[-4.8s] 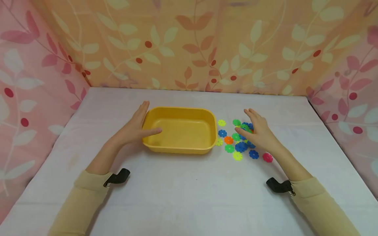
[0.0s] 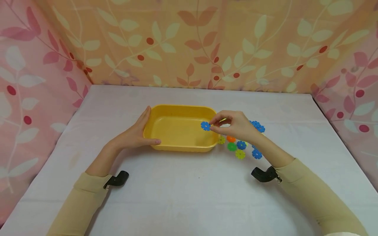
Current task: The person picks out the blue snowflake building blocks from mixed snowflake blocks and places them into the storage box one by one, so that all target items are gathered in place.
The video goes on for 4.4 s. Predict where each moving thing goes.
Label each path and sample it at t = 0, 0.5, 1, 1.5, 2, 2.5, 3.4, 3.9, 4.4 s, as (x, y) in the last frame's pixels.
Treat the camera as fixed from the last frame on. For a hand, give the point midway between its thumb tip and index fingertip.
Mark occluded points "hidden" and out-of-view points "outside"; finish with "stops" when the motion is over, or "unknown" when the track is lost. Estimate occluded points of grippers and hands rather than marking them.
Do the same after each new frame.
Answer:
blue snowflake block: (206, 126) (175, 119) (170, 127) (171, 130) (170, 130) (167, 128) (163, 124) stops
right hand: (210, 127) (180, 120) (172, 128) (172, 127) (172, 132) (170, 129) (169, 124) (199, 118) (234, 127)

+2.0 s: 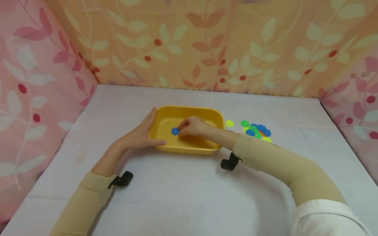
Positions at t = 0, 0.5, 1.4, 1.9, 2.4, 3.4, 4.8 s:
blue snowflake block: (175, 131) (172, 129) (168, 125) stops
right hand: (177, 133) (175, 131) (174, 125) (204, 119) (240, 130) (254, 136) (253, 135)

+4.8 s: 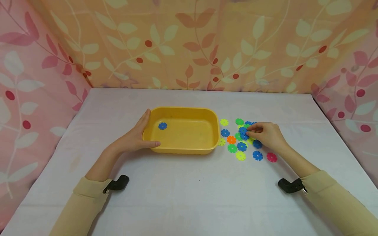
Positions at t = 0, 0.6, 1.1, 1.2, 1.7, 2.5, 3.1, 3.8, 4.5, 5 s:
blue snowflake block: (243, 131) (240, 125) (220, 119) (214, 118) (185, 121) (175, 131) (173, 130) (173, 126) stops
right hand: (248, 133) (244, 127) (225, 121) (219, 120) (190, 123) (177, 131) (176, 131) (175, 127) (188, 121) (222, 114)

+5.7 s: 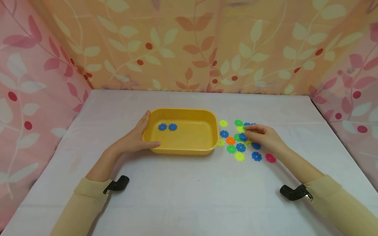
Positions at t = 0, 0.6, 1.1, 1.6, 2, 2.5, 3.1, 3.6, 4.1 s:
blue snowflake block: (243, 137) (243, 137) (242, 136) (241, 134) (234, 126) (214, 120) (187, 122) (183, 128) (183, 128)
right hand: (245, 131) (248, 139) (247, 139) (247, 138) (238, 128) (218, 122) (191, 123) (186, 128) (186, 128)

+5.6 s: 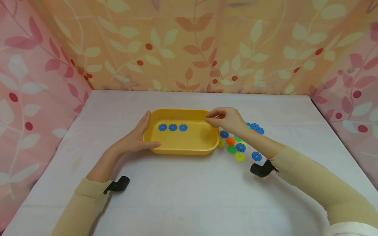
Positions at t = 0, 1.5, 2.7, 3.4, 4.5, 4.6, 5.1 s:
blue snowflake block: (240, 147) (240, 147) (239, 147) (236, 141) (196, 127) (194, 127) (193, 130)
right hand: (206, 119) (246, 147) (243, 148) (241, 144) (200, 128) (198, 128) (195, 130)

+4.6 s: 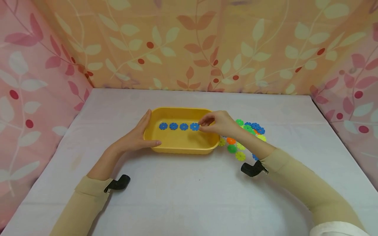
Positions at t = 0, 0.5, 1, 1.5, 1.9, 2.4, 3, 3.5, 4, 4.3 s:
right hand: (199, 127) (196, 129) (195, 129) (193, 128) (193, 126) (203, 120) (229, 123) (232, 131) (230, 134) (229, 134)

